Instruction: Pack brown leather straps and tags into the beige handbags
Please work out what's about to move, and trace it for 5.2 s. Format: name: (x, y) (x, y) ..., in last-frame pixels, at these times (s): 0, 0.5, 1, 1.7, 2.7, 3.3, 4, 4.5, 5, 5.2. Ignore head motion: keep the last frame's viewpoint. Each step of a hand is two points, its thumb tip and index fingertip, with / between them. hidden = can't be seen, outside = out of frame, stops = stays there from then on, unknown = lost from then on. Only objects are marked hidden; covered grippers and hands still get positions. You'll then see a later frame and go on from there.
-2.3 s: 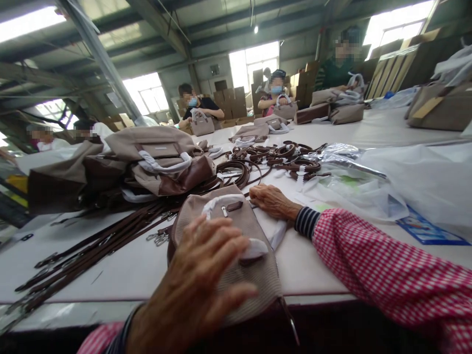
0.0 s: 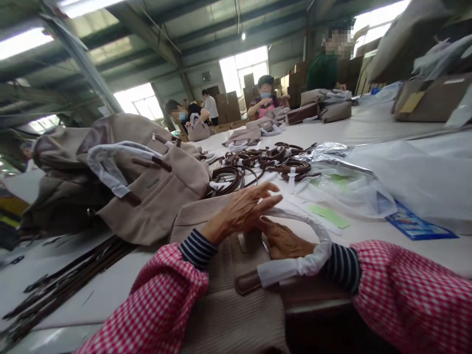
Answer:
beige ribbed handbag: (229, 280) (218, 289) (216, 287) (222, 294) (231, 294) (233, 289) (225, 288) (218, 289) (216, 286) (220, 279)
left hand: (270, 201)/(274, 202) (221, 203)/(209, 231) (196, 277)/(212, 261) (272, 268)/(263, 234) (247, 252)/(237, 248) (229, 227)/(228, 242) (218, 220)/(217, 239) (221, 219)/(213, 236) stops
right hand: (257, 254)/(249, 233) (263, 254)/(244, 238) (250, 257)/(242, 251) (251, 271)/(235, 261) (278, 252)/(278, 258) (232, 224)/(223, 220) (217, 222)/(217, 221) stops

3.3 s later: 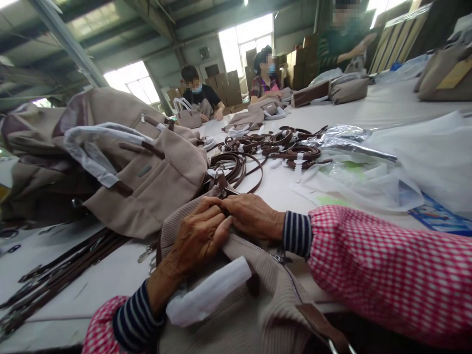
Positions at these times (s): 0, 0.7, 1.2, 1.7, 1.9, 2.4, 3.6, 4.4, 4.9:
beige ribbed handbag: (232, 285) (224, 282) (216, 284) (215, 281) (219, 272) (214, 277) (225, 257) (215, 258) (216, 260)
left hand: (229, 219)/(227, 234) (216, 211)/(215, 231) (219, 210)/(211, 229) (217, 212)/(208, 230) (218, 212)/(210, 230) (214, 209)/(209, 228) (209, 240)/(228, 237) (211, 241)/(234, 235) (210, 243)/(231, 238)
right hand: (231, 215)/(222, 210) (215, 212)/(215, 210) (216, 212)/(217, 208) (218, 210)/(217, 210) (216, 211)/(216, 208) (234, 223)/(235, 224) (233, 237)/(237, 237) (352, 210)/(355, 212) (361, 210)/(361, 213)

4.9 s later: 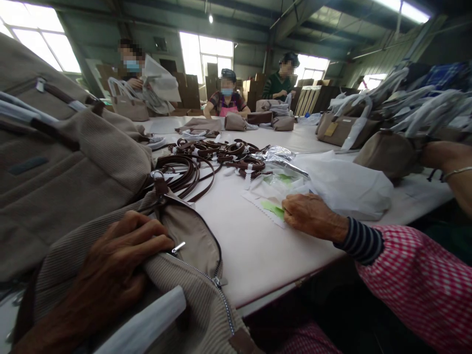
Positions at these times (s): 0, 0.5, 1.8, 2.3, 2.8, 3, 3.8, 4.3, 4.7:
beige ribbed handbag: (151, 285) (149, 286) (153, 304) (164, 303) (154, 313) (149, 319) (147, 300) (153, 286) (146, 277)
small green tag: (280, 210) (282, 213) (175, 228) hidden hidden hidden hidden hidden hidden
left hand: (144, 263)/(174, 252) (146, 260)/(174, 251) (153, 254)/(180, 253) (174, 234)/(161, 253) (155, 242)/(153, 269) (142, 250)/(158, 268) (129, 274)/(155, 272) (143, 238)/(156, 235) (179, 223)/(184, 226)
right hand: (289, 212)/(289, 214) (290, 215)/(290, 218) (176, 231)/(183, 230) (165, 238)/(170, 236) (146, 239)/(149, 242) (157, 240)/(159, 243) (180, 259)/(182, 264) (164, 229)/(169, 225) (186, 224)/(186, 222)

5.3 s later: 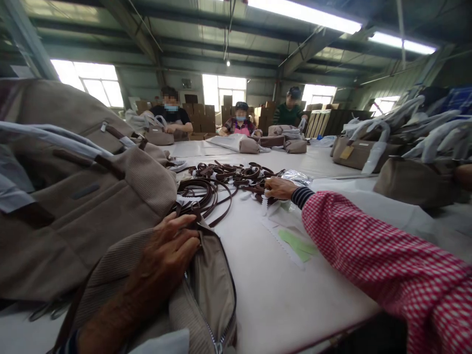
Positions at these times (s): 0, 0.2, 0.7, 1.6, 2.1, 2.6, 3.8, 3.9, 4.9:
beige ribbed handbag: (162, 295) (164, 301) (167, 294) (163, 300) (170, 305) (159, 310) (161, 322) (161, 324) (170, 340)
coiled brown leather strap: (270, 192) (265, 192) (270, 249) (275, 255) (275, 255) (275, 255) (276, 257) (276, 258) (252, 272)
left hand: (194, 243)/(200, 248) (197, 241)/(197, 248) (195, 241)/(192, 241) (194, 241)/(192, 240) (195, 242)/(192, 240) (193, 241)/(191, 242) (191, 239)/(188, 245) (191, 237)/(188, 245) (181, 238)/(179, 248)
right hand: (269, 193)/(269, 194) (266, 196)/(267, 195) (267, 274)/(267, 264) (307, 222)/(311, 227) (352, 274)/(361, 283) (314, 230)/(322, 238) (239, 237)/(234, 235) (238, 236)/(230, 232) (213, 242)/(214, 248)

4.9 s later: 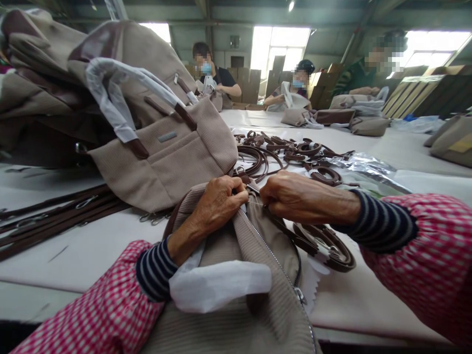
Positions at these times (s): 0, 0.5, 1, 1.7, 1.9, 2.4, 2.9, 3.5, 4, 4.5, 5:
coiled brown leather strap: (322, 246) (323, 244) (321, 244) (315, 239) (315, 237) (316, 238) (329, 241) (314, 244) (310, 243) (310, 242) (331, 244)
left hand: (244, 194)/(242, 203) (246, 196)/(244, 203) (247, 195)/(245, 203) (242, 199)/(247, 203) (244, 198)/(248, 204) (248, 196)/(247, 201) (256, 195)/(252, 200) (255, 193)/(255, 197) (253, 195)/(253, 200) (251, 200)/(250, 207) (258, 196)/(256, 200)
right hand: (278, 206)/(280, 212) (274, 203)/(277, 212) (274, 202)/(272, 210) (265, 202)/(261, 206) (266, 202)/(263, 207) (290, 203)/(290, 212) (269, 173)/(272, 182) (263, 183)/(264, 192) (257, 188)/(261, 201) (257, 199)/(266, 211) (272, 195)/(270, 204)

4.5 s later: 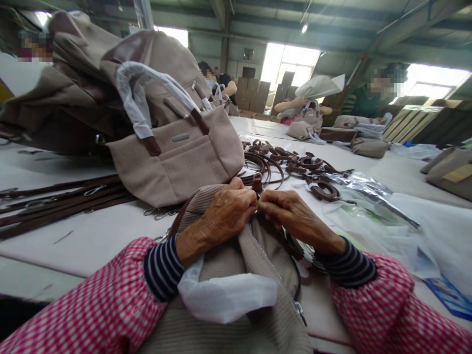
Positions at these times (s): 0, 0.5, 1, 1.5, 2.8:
beige ribbed handbag: (236, 270) (238, 278) (231, 307) (235, 310) (230, 281)
coiled brown leather strap: (306, 251) (326, 254) (315, 251) (260, 222) hidden
left hand: (252, 206)/(251, 212) (260, 203)/(258, 206) (258, 250)/(255, 258) (270, 236)/(261, 267) (261, 236)/(266, 218)
right hand: (259, 205)/(266, 217) (274, 203)/(271, 211) (321, 275)/(327, 279) (255, 256)/(253, 252) (277, 232)/(287, 247)

